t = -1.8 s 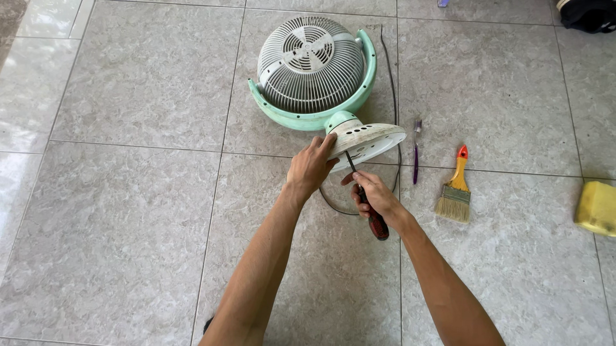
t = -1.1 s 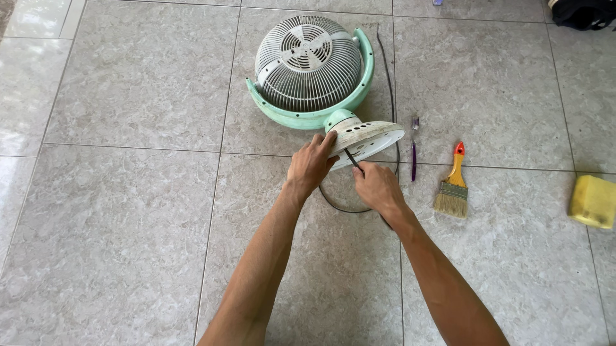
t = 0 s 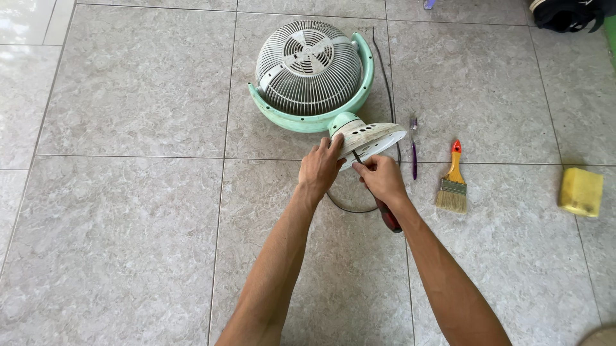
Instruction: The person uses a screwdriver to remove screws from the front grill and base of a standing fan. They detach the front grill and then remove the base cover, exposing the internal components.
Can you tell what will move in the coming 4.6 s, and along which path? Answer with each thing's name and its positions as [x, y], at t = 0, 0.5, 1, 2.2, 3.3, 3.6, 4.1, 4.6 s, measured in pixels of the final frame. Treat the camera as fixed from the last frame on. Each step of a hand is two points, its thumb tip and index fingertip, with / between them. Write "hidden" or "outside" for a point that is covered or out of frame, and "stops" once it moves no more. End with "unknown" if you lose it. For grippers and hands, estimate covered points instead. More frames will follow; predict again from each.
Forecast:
red and black screwdriver: [377, 195] [384, 192] [376, 195] [377, 193] [385, 185] stops
left hand: [344, 161]/[340, 135] [344, 163]/[340, 136] [340, 164]/[340, 133] [376, 182]/[359, 187] [342, 160]/[339, 136] [342, 161]/[339, 136] [342, 162]/[339, 137] [337, 167]/[336, 137]
right hand: [355, 165]/[358, 172] [362, 162]/[358, 168] [353, 167]/[361, 165] [382, 184]/[367, 200] [377, 189]/[383, 189] [383, 182]/[385, 186] [380, 180]/[386, 181] [377, 187]/[383, 178]

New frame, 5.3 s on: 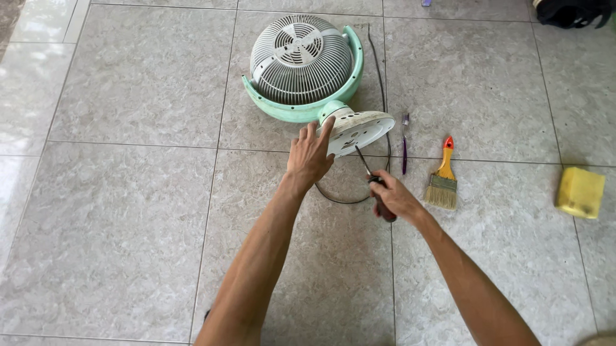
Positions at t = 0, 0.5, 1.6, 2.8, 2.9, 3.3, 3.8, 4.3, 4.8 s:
red and black screwdriver: [375, 185] [362, 176] [367, 179] [371, 170] [370, 172] [366, 172] [370, 170] [363, 175] [365, 166]
left hand: [333, 158]/[331, 116] [335, 144]/[328, 117] stops
right hand: [372, 182]/[368, 178] [359, 176]/[354, 174] [368, 172]/[357, 178] [364, 174]/[370, 172] [363, 172]/[368, 177] [359, 173]/[368, 177] [360, 171]/[368, 171] [356, 159]/[351, 170] [354, 162]/[360, 170]

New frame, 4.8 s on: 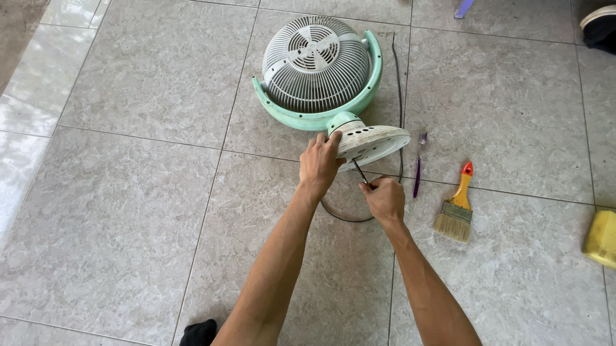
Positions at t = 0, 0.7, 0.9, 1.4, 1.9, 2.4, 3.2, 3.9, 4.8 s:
right hand: [360, 184]/[367, 194] [360, 182]/[366, 189] [357, 178]/[363, 188] [357, 178]/[361, 182] [359, 171]/[357, 175] [356, 172]/[365, 171] [351, 172]/[357, 178] [351, 168]/[360, 171] [350, 162]/[354, 164]

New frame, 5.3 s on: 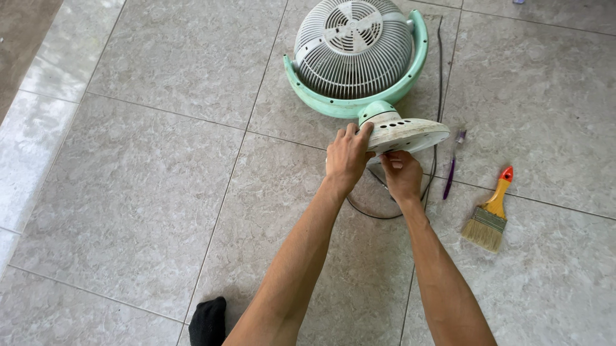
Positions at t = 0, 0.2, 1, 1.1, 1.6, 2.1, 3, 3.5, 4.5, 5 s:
mint green and white fan: [359, 74] [359, 74] [370, 84] stops
purple toothbrush: [453, 165] [453, 165] [453, 165] [453, 165] [453, 165] [453, 165] [446, 176] [466, 189] [486, 229] [497, 230]
small dark screw: hidden hidden [417, 187] [427, 186] [457, 213] [454, 200] [452, 207] [451, 211] [501, 207] [502, 217]
left hand: [372, 154]/[369, 122] [371, 155]/[368, 125] [372, 159]/[399, 132] [399, 181]/[412, 165] [453, 208]/[451, 205] [447, 200]/[452, 199] [435, 193]/[433, 191] [446, 217]/[453, 209] [498, 204]/[501, 200] [502, 217]/[504, 215]
right hand: [382, 155]/[386, 153] [382, 155]/[387, 155] [417, 190]/[415, 187] [425, 191]/[425, 187] [463, 224]/[467, 215] [488, 222]/[489, 215] [451, 191]/[464, 184] [455, 213]/[453, 217] [479, 258]/[467, 258] [497, 264]/[483, 262]

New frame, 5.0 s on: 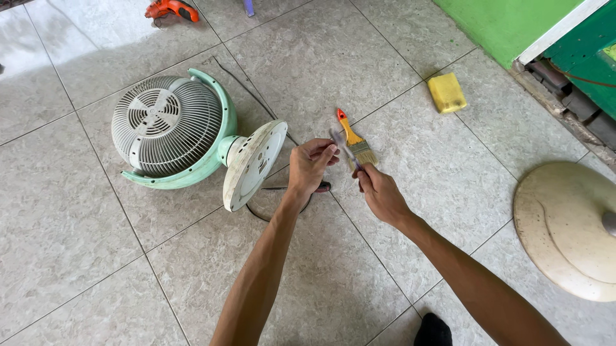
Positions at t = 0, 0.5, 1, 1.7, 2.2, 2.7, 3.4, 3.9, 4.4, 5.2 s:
purple toothbrush: [348, 154] [358, 152] [353, 153] [368, 153] [361, 152] [354, 153] [369, 153] [362, 156] [354, 154] [352, 153]
right hand: [360, 173]/[355, 179] [368, 168]/[365, 175] [365, 168]/[364, 177] [380, 167]/[375, 174] [371, 170]/[368, 175] [364, 167]/[365, 172] [378, 169]/[377, 172] [371, 173]/[368, 178] [362, 171]/[361, 178] [358, 169]/[358, 175]

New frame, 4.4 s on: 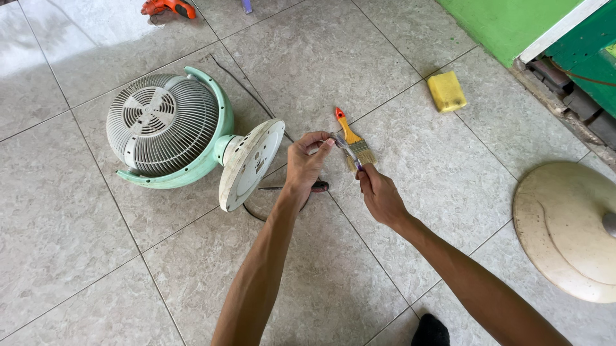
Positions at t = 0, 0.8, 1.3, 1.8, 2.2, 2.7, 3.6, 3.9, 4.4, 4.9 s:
red and black screwdriver: [301, 187] [301, 187] [301, 187] [297, 187] [298, 192] [331, 182] [318, 191] [316, 192] stops
purple toothbrush: [352, 157] [350, 155] [345, 163] stops
small dark screw: [329, 137] [328, 138] [325, 157] [312, 160] [301, 163] [285, 167] [279, 163] [278, 164] [277, 169] [287, 162]
left hand: [334, 142]/[333, 139] [330, 142]/[330, 139] [325, 160]/[322, 158] [307, 170]/[303, 174] [283, 177]/[281, 183] [280, 171]/[285, 167] [271, 162]/[279, 160] [272, 164]/[278, 162] [272, 165]/[276, 164] [283, 162]/[286, 160]
right hand: [360, 173]/[359, 180] [356, 171]/[356, 178] [347, 176]/[352, 175] [308, 188]/[312, 173] [309, 199]/[304, 188] [331, 190]/[334, 178] [316, 198]/[314, 182] [316, 199]/[313, 182] [315, 197]/[313, 181] [315, 201]/[317, 187]

